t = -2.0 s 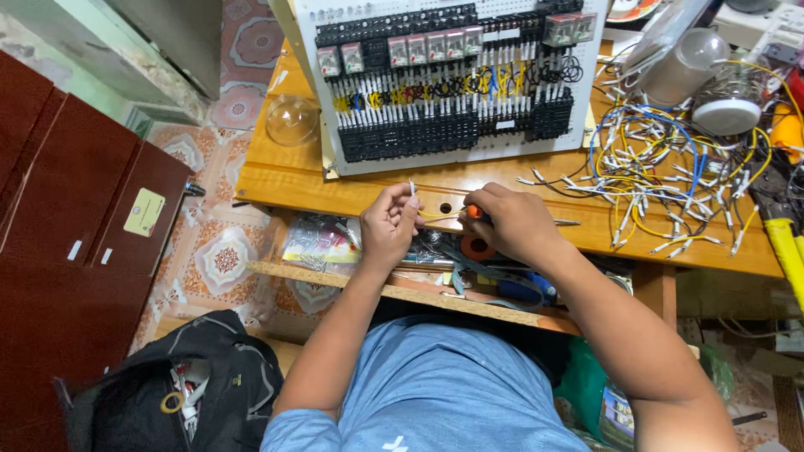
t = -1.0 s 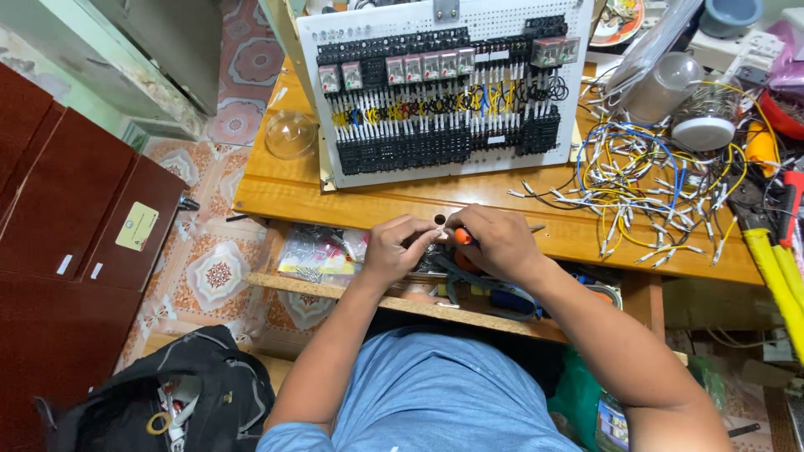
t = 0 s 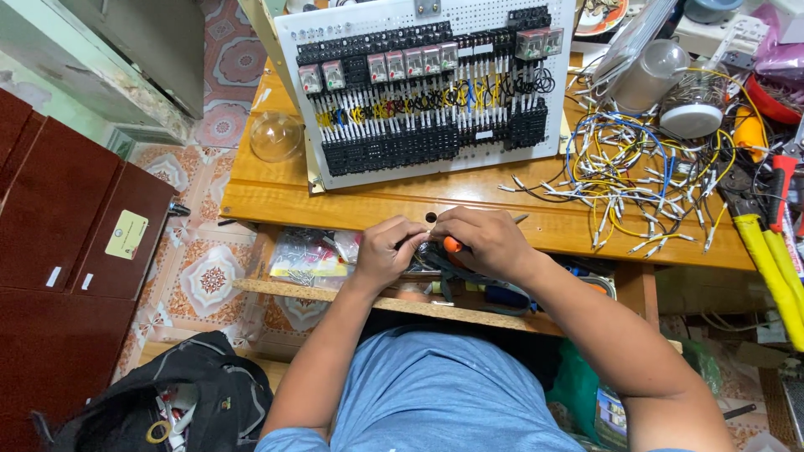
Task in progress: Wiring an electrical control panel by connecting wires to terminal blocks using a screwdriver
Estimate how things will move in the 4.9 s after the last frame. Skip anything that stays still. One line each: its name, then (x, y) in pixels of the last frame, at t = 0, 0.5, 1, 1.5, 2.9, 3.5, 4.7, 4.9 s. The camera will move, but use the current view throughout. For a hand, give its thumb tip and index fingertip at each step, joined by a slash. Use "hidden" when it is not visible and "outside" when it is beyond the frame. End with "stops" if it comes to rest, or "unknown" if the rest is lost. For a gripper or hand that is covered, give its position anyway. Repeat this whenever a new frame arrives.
orange and blue screwdriver: (461, 242) (459, 245) (482, 218) (471, 220) (470, 222) (468, 225) (337, 215) hidden
short yellow wire with white ferrules: (430, 236) (427, 236) (386, 223) (368, 218) (366, 217) (365, 218) (332, 188) hidden
left hand: (428, 233)/(430, 232) (428, 234)/(431, 232) (371, 198)/(373, 195) (340, 197)/(338, 194) (338, 189)/(334, 184) (336, 190)/(334, 185) (335, 194)/(327, 177) (340, 195)/(328, 170)
right hand: (438, 243)/(439, 236) (439, 241)/(436, 236) (456, 209)/(456, 204) (450, 211)/(450, 207) (445, 213)/(450, 209) (444, 217)/(447, 212) (336, 226)/(325, 212) (313, 240)/(307, 227)

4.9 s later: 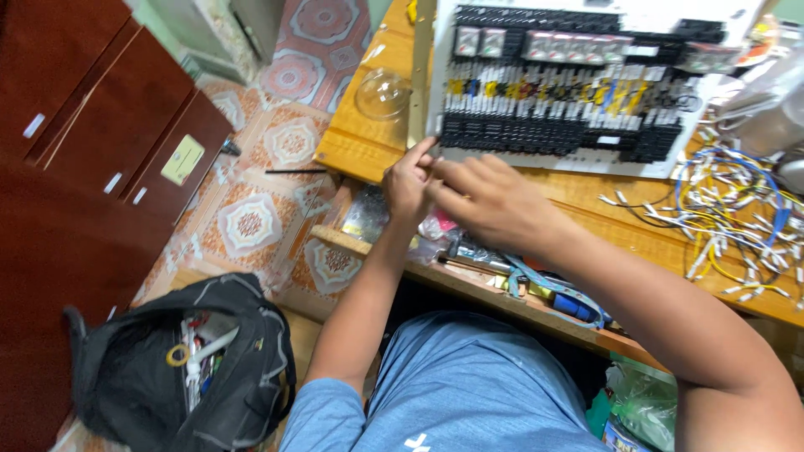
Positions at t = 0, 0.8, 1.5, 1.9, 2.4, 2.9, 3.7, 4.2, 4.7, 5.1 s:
orange and blue screwdriver: hidden hidden (492, 176) (508, 190) (507, 196) (506, 197) (498, 197) (497, 197) (479, 177) (452, 166)
short yellow wire with white ferrules: hidden hidden (459, 196) (460, 197) (459, 197) (459, 197) (457, 195) (455, 193) (454, 192) (445, 188)
right hand: (439, 202)/(434, 189) (425, 194)/(434, 186) (489, 198)/(492, 193) (512, 207)/(508, 208) (511, 213)/(509, 213) (510, 214)/(508, 213) (498, 220)/(499, 215) (496, 222)/(495, 216) (483, 197)/(480, 195) (452, 190)/(454, 184)

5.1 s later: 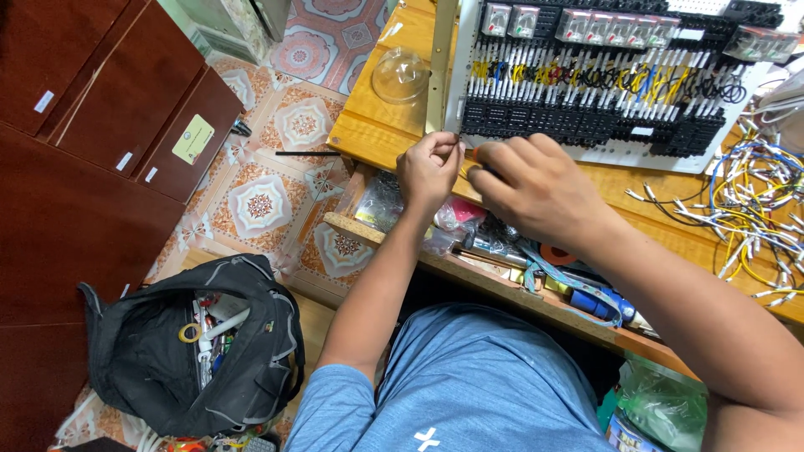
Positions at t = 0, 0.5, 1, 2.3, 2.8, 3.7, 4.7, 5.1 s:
orange and blue screwdriver: (477, 156) hidden hidden (493, 152) hidden hidden (546, 158) (566, 221)
short yellow wire with white ferrules: (465, 176) hidden hidden (470, 174) hidden hidden (467, 166) (489, 172)
left hand: (460, 148)/(458, 142) (453, 150)/(453, 140) (444, 146)/(449, 148) (461, 147)/(461, 146) (451, 150)/(452, 133) (449, 151)/(448, 142) (464, 150)/(454, 139) (466, 148)/(453, 139)
right hand: (477, 181)/(479, 175) (428, 181)/(424, 174) (441, 182)/(433, 174) (499, 174)/(494, 171) (462, 178)/(449, 164) (457, 178)/(461, 163) (508, 166)/(528, 165) (536, 177)/(524, 182)

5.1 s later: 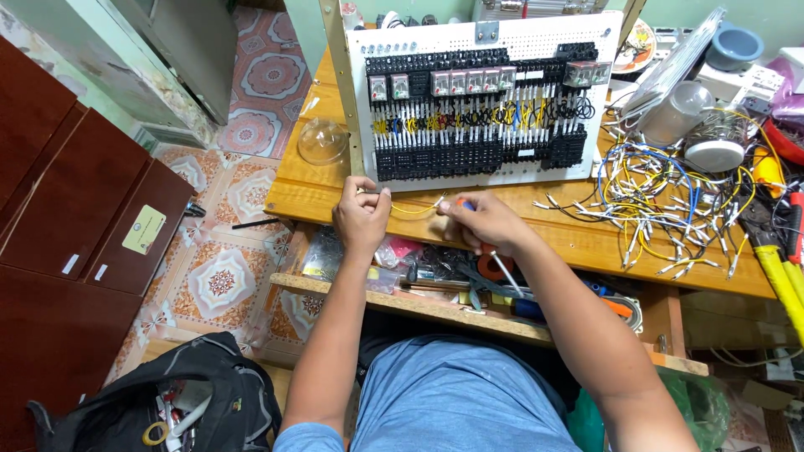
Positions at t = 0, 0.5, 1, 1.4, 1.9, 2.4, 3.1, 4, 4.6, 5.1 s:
orange and blue screwdriver: (484, 241) (470, 225) (466, 225) (468, 223) (472, 224) (469, 226) (473, 228) (474, 229) (478, 230) (490, 224)
short yellow wire with white ferrules: (410, 211) (413, 204) (414, 195) (425, 201) (423, 197) (424, 201) stops
left hand: (386, 194)/(373, 188) (408, 208)/(398, 196) (402, 199)/(391, 200) (435, 209)/(429, 197) (444, 199)/(439, 197) (439, 197)/(434, 195) stops
right hand: (448, 208)/(443, 214) (440, 191)/(442, 192) (438, 188)/(444, 195) (438, 191)/(445, 195) (451, 187)/(452, 190) (444, 189)/(445, 189) (448, 191)/(446, 188) (447, 192)/(444, 189) (455, 200)/(448, 192) (471, 193)/(458, 183)

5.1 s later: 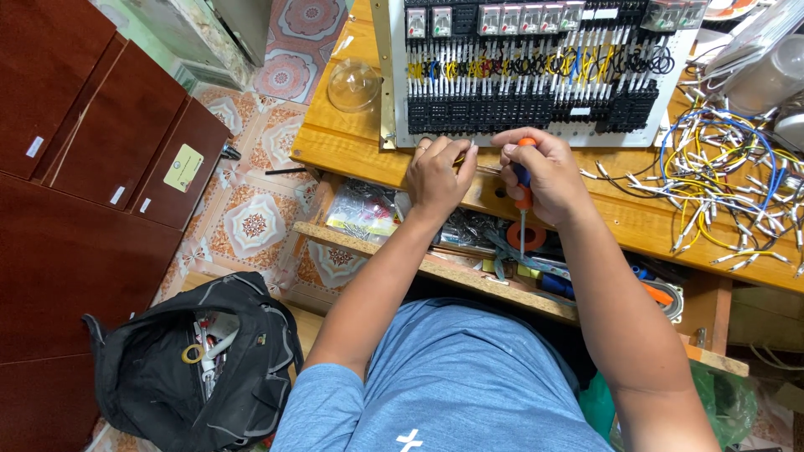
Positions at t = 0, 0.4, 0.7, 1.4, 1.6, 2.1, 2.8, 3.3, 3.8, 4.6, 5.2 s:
orange and blue screwdriver: (524, 188) (520, 185) (537, 175) (512, 158) (506, 157) (487, 148) hidden hidden (771, 196) (729, 229) outside
short yellow wire with white ferrules: hidden hidden hidden hidden hidden hidden hidden hidden hidden (698, 212) outside
left hand: (474, 150)/(469, 148) (476, 148)/(469, 144) (476, 149)/(468, 142) (473, 146)/(468, 142) (472, 146)/(468, 142) (471, 147)/(468, 141) (468, 152)/(462, 150) (462, 151)/(464, 142) (459, 152)/(456, 146) (461, 149)/(452, 147) (459, 142)/(450, 147)
right hand: (507, 152)/(494, 140) (506, 171)/(491, 140) (511, 182)/(516, 153) (492, 163)/(497, 161) (487, 166)/(490, 165) (479, 163)/(488, 155) (466, 180)/(464, 161) (478, 171)/(481, 152) (779, 156)/(769, 169) (700, 235)/(718, 209) outside

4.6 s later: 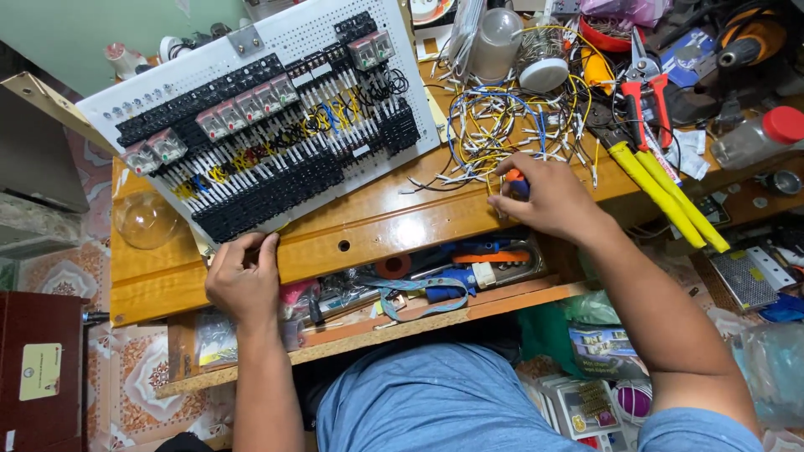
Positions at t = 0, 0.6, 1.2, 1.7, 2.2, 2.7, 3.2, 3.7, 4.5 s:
orange and blue screwdriver: (515, 188) (592, 135) (397, 253) (344, 279) (362, 261) (365, 259) (362, 253) stops
short yellow wire with white ferrules: (489, 186) (534, 111) (296, 240) (303, 317) (332, 320) (287, 291) (271, 284) stops
left hand: (274, 232)/(263, 236) (263, 232)/(259, 239) (261, 259)/(269, 243) (289, 280)/(281, 270) (324, 285)/(324, 276) (272, 265)/(272, 260) (238, 260)/(239, 255) (235, 255)/(236, 253) (232, 253)/(236, 252)
right hand: (500, 204)/(500, 176) (553, 109)/(564, 103) (353, 262)/(348, 250) (302, 287)/(297, 274) (327, 262)/(328, 258) (325, 255)/(325, 251) stops

